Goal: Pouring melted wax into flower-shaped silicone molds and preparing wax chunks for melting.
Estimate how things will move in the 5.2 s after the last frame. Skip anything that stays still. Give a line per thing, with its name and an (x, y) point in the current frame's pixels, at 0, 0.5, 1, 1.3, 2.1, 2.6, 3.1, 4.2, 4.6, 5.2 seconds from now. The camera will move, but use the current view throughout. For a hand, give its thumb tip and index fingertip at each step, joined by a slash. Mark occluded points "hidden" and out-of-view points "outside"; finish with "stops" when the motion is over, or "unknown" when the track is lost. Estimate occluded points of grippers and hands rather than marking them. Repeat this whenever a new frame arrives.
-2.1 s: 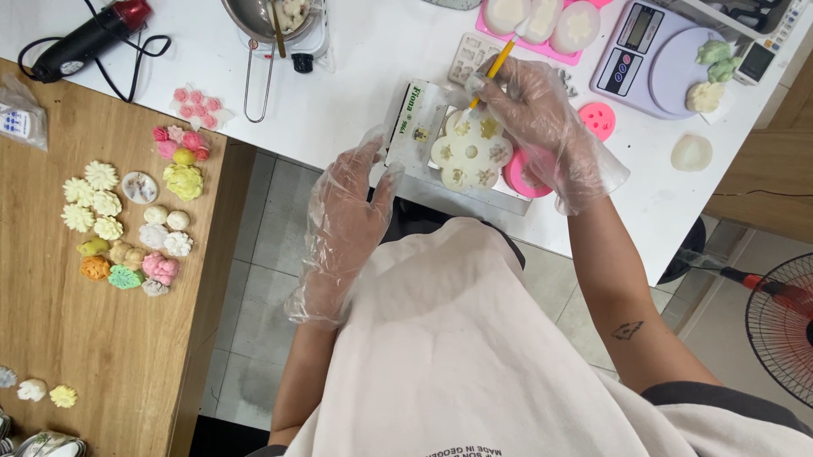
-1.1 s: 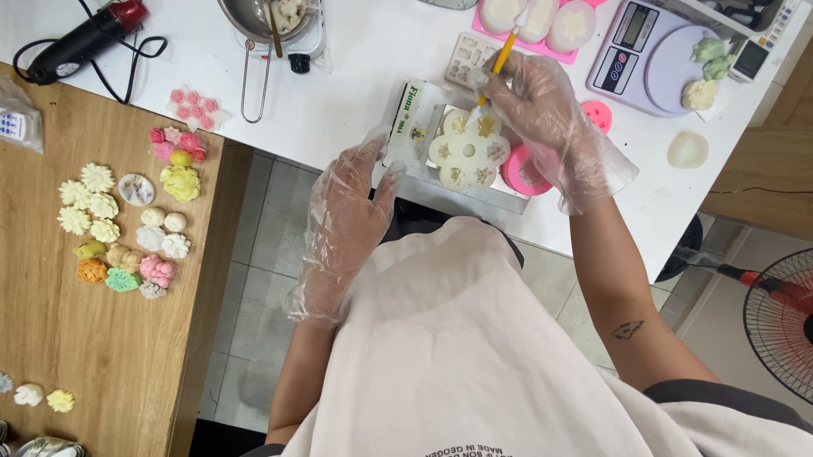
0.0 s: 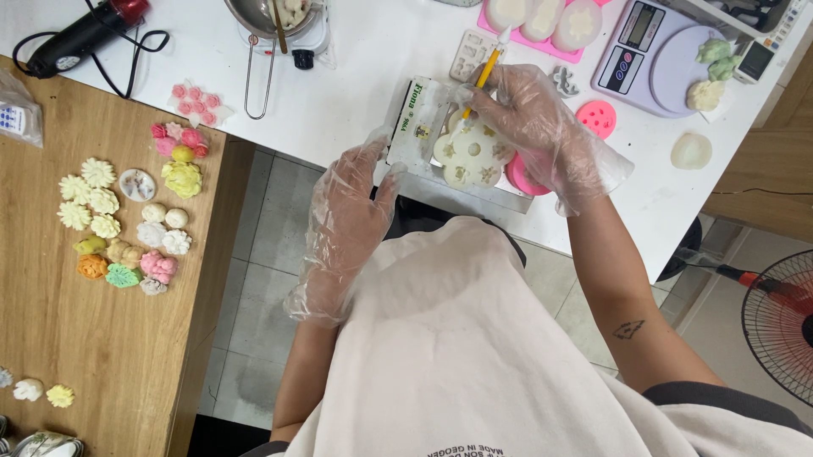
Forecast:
yellow sculpting tool with white tips: (483, 79) (482, 79) (485, 78) (486, 77) (556, 147) (577, 156) (558, 156) (560, 165) (560, 169) (639, 174)
left hand: (393, 179)/(382, 138) (393, 179)/(382, 138) (393, 179)/(383, 139) (393, 179)/(383, 139) (434, 187)/(425, 151) (469, 217)/(461, 184) (490, 235)/(480, 205) (487, 236)/(478, 205) (458, 218)/(450, 186) (392, 170)/(396, 138)
right hand: (465, 95)/(458, 88) (469, 98)/(467, 90) (468, 97)/(460, 89) (475, 93)/(467, 85) (535, 144)/(539, 151) (573, 146)/(575, 156) (557, 154)/(555, 157) (558, 160)/(557, 163) (555, 157)/(555, 163) (638, 146)/(628, 152)

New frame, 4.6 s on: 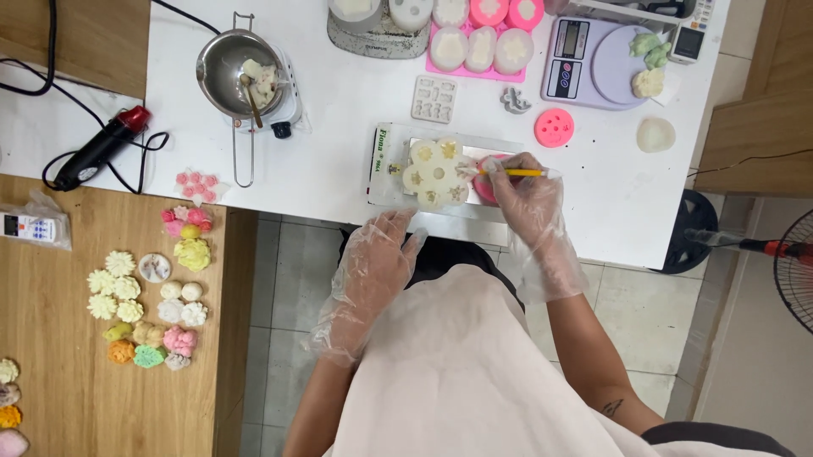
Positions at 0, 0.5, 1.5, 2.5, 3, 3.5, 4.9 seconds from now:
yellow sculpting tool with white tips: (514, 173) (569, 156) hidden (536, 120) (527, 134) stops
deep round pink silicone mold: (492, 179) (492, 179) (492, 179) (492, 179) (495, 188) (484, 188) (462, 197)
round translucent white mold with small cavities: (410, 10) (410, 10) (410, 10) (410, 10) (410, 10) (410, 10) (566, 124)
left hand: (417, 237)/(406, 209) (341, 207)/(340, 178) unknown
right hand: (492, 164)/(496, 169) (560, 138)/(555, 145) (560, 199)/(547, 205) (528, 134)/(540, 131) (484, 220)/(522, 152) (463, 205)/(503, 153) (453, 203)/(500, 166)

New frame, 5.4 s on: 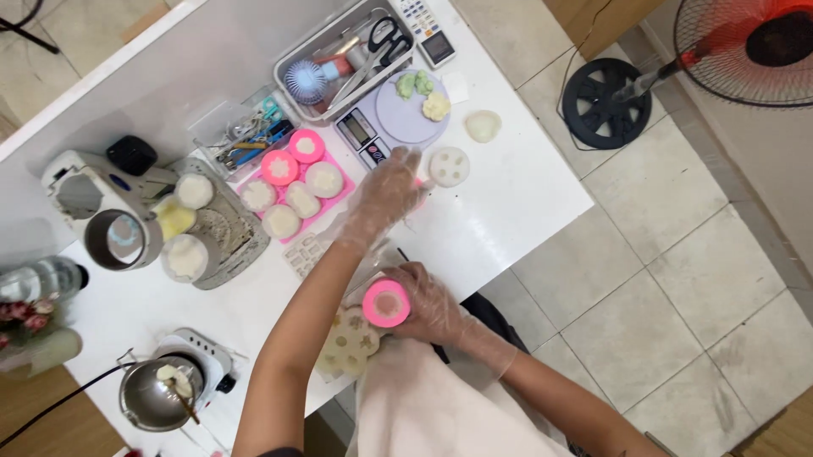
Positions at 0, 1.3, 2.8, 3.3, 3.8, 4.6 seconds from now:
deep round pink silicone mold: (386, 303) (306, 208) (233, 210) stops
left hand: (424, 190)/(413, 150) (258, 428)/(249, 402) (297, 424)/(284, 378) (425, 370)/(425, 357) (443, 361)/(439, 350) outside
right hand: (382, 329)/(384, 268) (295, 252)/(283, 198) (205, 244)/(216, 179) (427, 238)/(452, 159) (439, 253)/(433, 183) (240, 408)/(216, 372)

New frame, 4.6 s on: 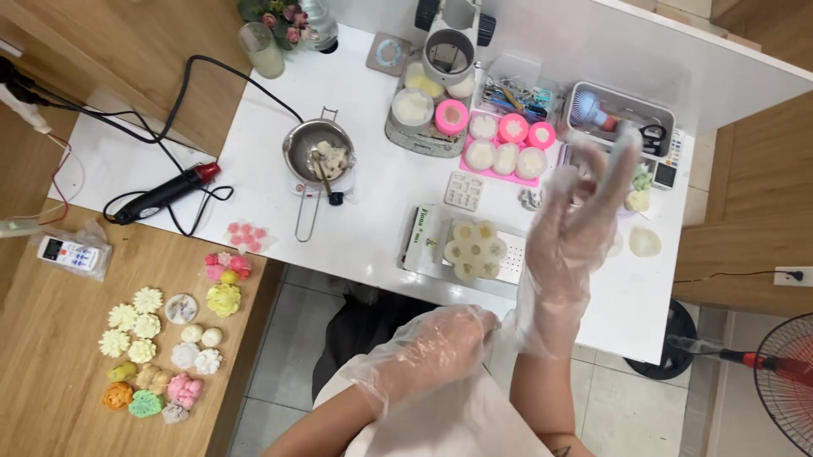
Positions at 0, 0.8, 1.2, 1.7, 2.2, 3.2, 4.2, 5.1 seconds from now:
steel melting pot with wire handle: (318, 151) (318, 151) (312, 143) (348, 152) (356, 155) (371, 167) (363, 162) (358, 161)
gold spoon: (323, 176) (323, 176) (313, 153) (339, 139) (342, 152) (352, 163) (348, 142) (341, 159)
left hand: (487, 339)/(482, 335) (287, 218)/(279, 214) (299, 196)/(329, 206) (340, 193)/(352, 217) (345, 201)/(366, 222) (372, 223)/(369, 221) (367, 222)/(348, 206) (352, 211)/(366, 224)
right hand: (570, 173)/(622, 139) (329, 153)/(342, 132) (311, 161)/(318, 156) (341, 125)/(344, 120) (351, 137)/(351, 143) (362, 142)/(357, 156) (340, 131)/(344, 138) (335, 135)/(340, 158)

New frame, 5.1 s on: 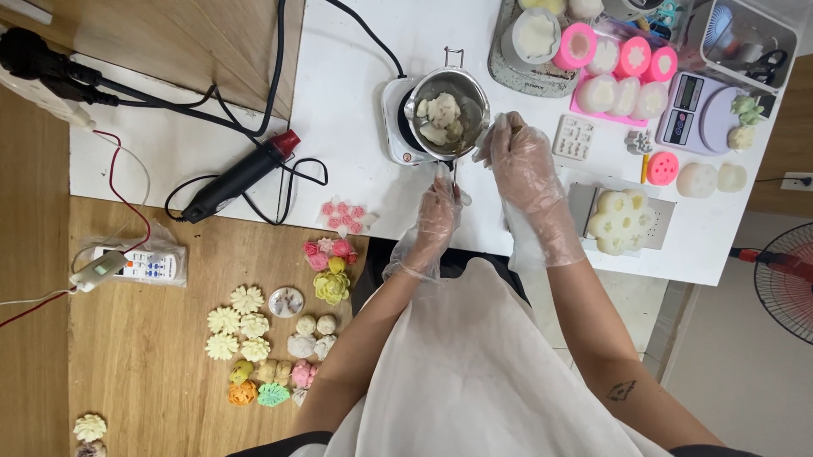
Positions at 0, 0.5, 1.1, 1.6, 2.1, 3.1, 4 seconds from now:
steel melting pot with wire handle: (450, 113) (456, 109) (443, 91) stops
gold spoon: (474, 137) (484, 113) (459, 109) stops
left hand: (447, 182)/(455, 193) (443, 171)/(463, 198) (407, 141)/(420, 167) (407, 139)/(421, 165) (385, 137)/(389, 160) (369, 141)/(377, 165) (358, 133)/(378, 128)
right hand: (496, 119)/(489, 145) (514, 108)/(500, 116) (475, 158)/(473, 154) (445, 166)/(443, 147) (429, 173)/(420, 153) (413, 173)/(406, 148) (403, 174)/(398, 145)

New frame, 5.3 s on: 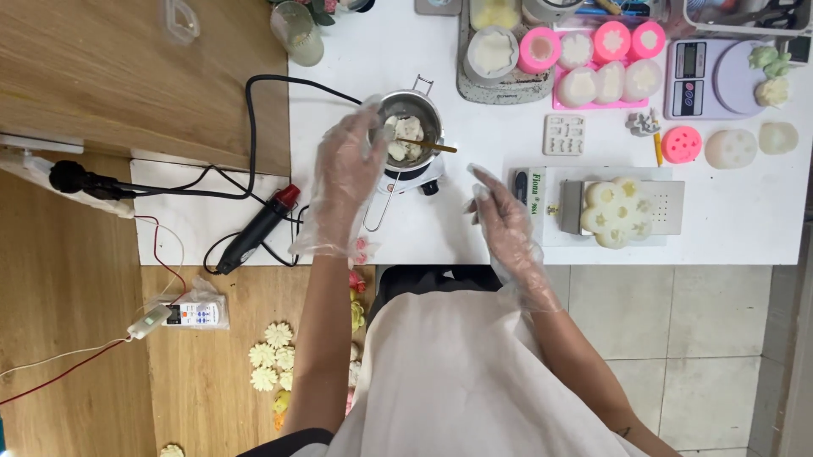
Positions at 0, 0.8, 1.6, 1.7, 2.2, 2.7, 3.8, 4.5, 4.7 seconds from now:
left hand: (389, 134)/(386, 110) (385, 201)/(396, 200) (478, 234)/(462, 201) (479, 234)/(464, 201) (474, 207)/(448, 176) (479, 200)/(451, 172) (463, 221)/(440, 190) (470, 209)/(457, 180) (469, 211)/(456, 183)
right hand: (478, 195)/(473, 172) (601, 143)/(585, 135) (582, 203)/(566, 192) (583, 201)/(567, 191) (590, 201)/(574, 191) (590, 203)/(573, 193) (497, 216)/(480, 184) (513, 216)/(518, 182) (521, 213)/(527, 171)

